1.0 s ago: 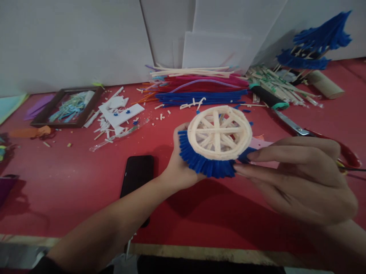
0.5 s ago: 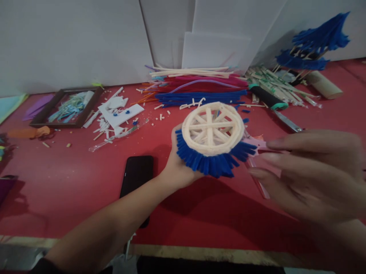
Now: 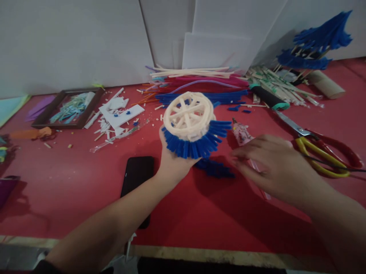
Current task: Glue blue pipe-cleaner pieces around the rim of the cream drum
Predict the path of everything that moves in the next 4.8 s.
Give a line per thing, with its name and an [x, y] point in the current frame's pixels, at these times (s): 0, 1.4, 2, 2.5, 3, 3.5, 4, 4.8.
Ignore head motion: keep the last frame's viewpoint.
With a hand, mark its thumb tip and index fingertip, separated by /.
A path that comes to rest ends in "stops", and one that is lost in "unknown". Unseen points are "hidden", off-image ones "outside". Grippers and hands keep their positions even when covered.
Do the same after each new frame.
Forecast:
cream pipe-cleaner drum with blue fringe: [190, 125] [211, 136] [214, 138] [213, 137] [213, 137] [220, 141] [221, 144] [223, 143]
short blue pipe-cleaner piece: hidden [238, 152] [234, 157] [233, 157] [237, 156] [243, 162] hidden hidden
left hand: [212, 152]/[174, 119] [224, 166]/[187, 117] [229, 172]/[187, 117] unknown
right hand: [234, 160]/[233, 159] [247, 158]/[240, 155] [243, 162]/[234, 158] [244, 164]/[236, 160] [247, 167]/[243, 163] [244, 169]/[247, 176] [247, 183]/[240, 167] [269, 175]/[260, 156]

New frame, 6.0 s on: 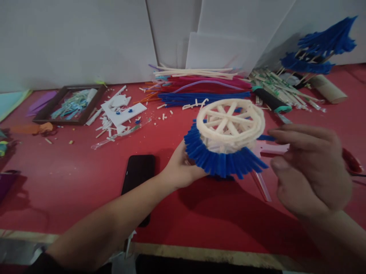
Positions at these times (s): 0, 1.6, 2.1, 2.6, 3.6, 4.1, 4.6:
cream pipe-cleaner drum with blue fringe: [226, 137] [222, 148] [190, 126] [197, 129] [195, 128] [196, 129] [199, 129]
pink hot glue gun: [266, 148] [267, 143] hidden hidden [283, 175] [287, 176] [287, 174]
left hand: [223, 174]/[209, 138] [215, 148]/[207, 123] [210, 144]/[192, 120] [209, 141]/[197, 113] [200, 133]/[198, 110] [202, 135]/[195, 109] [212, 151]/[197, 117]
right hand: [262, 156]/[268, 134] [265, 143]/[257, 135] unknown

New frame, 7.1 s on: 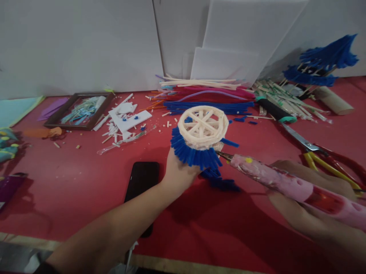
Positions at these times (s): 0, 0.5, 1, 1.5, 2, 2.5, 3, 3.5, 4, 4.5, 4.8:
cream pipe-cleaner drum with blue fringe: [201, 137] [186, 129] [189, 131] [193, 132] [218, 147] [226, 151] [224, 150] [224, 148] [226, 149] [222, 145] [193, 130]
pink hot glue gun: [292, 185] [262, 157] [271, 160] stops
short blue pipe-cleaner piece: hidden hidden hidden [231, 171] [245, 169] hidden hidden hidden hidden [240, 167] [216, 140]
left hand: [195, 141]/[188, 128] [207, 145]/[189, 128] [212, 148]/[196, 135] [217, 153]/[201, 133] [198, 125]/[220, 122] [208, 142]/[206, 130] [196, 121]/[229, 122] [199, 135]/[204, 127] [206, 142]/[201, 128] [202, 132]/[205, 126] [211, 147]/[194, 125]
right hand: [270, 184]/[266, 185] [273, 164]/[261, 151] [234, 173]/[230, 174] [238, 174]/[235, 175] [250, 174]/[248, 179] [250, 172]/[244, 177] [249, 171]/[246, 175] [248, 171]/[242, 175] [249, 171]/[243, 177] [249, 172]/[248, 173] [236, 170]/[233, 173]

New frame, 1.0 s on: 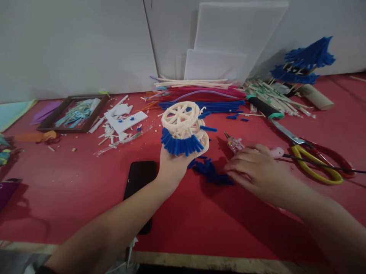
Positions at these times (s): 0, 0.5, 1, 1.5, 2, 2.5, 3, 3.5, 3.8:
cream pipe-cleaner drum with blue fringe: [183, 129] [187, 130] [211, 143] [218, 147] [217, 145] [217, 144] [218, 145] [215, 141] [188, 128]
short blue pipe-cleaner piece: hidden [224, 166] [236, 163] hidden hidden hidden hidden [232, 161] [209, 137]
left hand: [206, 145]/[190, 133] [210, 149]/[194, 131] [191, 123]/[212, 120] [201, 139]/[200, 128] [190, 119]/[221, 119] [193, 132]/[198, 125] [200, 139]/[195, 126] [195, 130]/[199, 125] [205, 144]/[188, 123]
right hand: [228, 168]/[225, 170] [231, 168]/[228, 170] [240, 167]/[239, 172] [240, 165]/[235, 169] [239, 164]/[237, 168] [239, 164]/[233, 167] [239, 164]/[234, 169] [240, 165]/[238, 166] [229, 165]/[227, 168]

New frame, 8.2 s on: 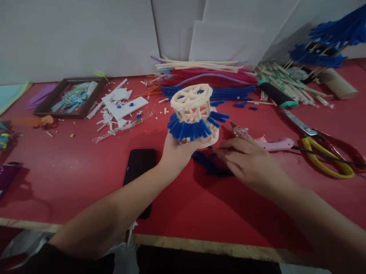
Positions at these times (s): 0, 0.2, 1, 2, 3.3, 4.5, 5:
cream pipe-cleaner drum with blue fringe: [193, 114] [194, 115] [219, 130] [219, 130] [223, 134] [199, 121] hidden
pink hot glue gun: [262, 143] [262, 143] [262, 143] [262, 143] [262, 143] [257, 148] hidden
short blue pipe-cleaner piece: [213, 156] [230, 149] [234, 151] [234, 157] [237, 163] hidden hidden
left hand: [212, 134]/[199, 122] [215, 133]/[203, 113] [221, 161]/[203, 114] [226, 143]/[215, 106] [235, 172]/[224, 118] [224, 147]/[207, 112] unknown
right hand: [224, 153]/[215, 154] [241, 153]/[233, 152] [243, 160]/[236, 157] [247, 159]/[240, 161] [245, 165]/[241, 156] [273, 150]/[263, 138] unknown

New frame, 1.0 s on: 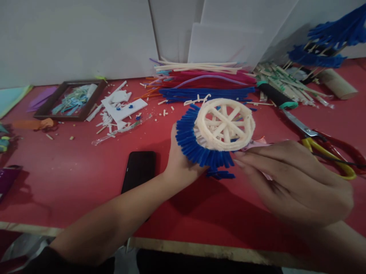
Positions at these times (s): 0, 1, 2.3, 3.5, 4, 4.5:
cream pipe-cleaner drum with blue fringe: [218, 132] [218, 132] [223, 136] [198, 123] hidden hidden
short blue pipe-cleaner piece: [233, 154] [233, 159] [237, 165] hidden hidden hidden
left hand: [221, 163]/[201, 116] [225, 146]/[214, 108] [234, 175]/[223, 120] [223, 149]/[206, 114] unknown
right hand: [243, 163]/[236, 159] [246, 161]/[239, 164] [245, 168]/[240, 159] [274, 151]/[263, 139] unknown

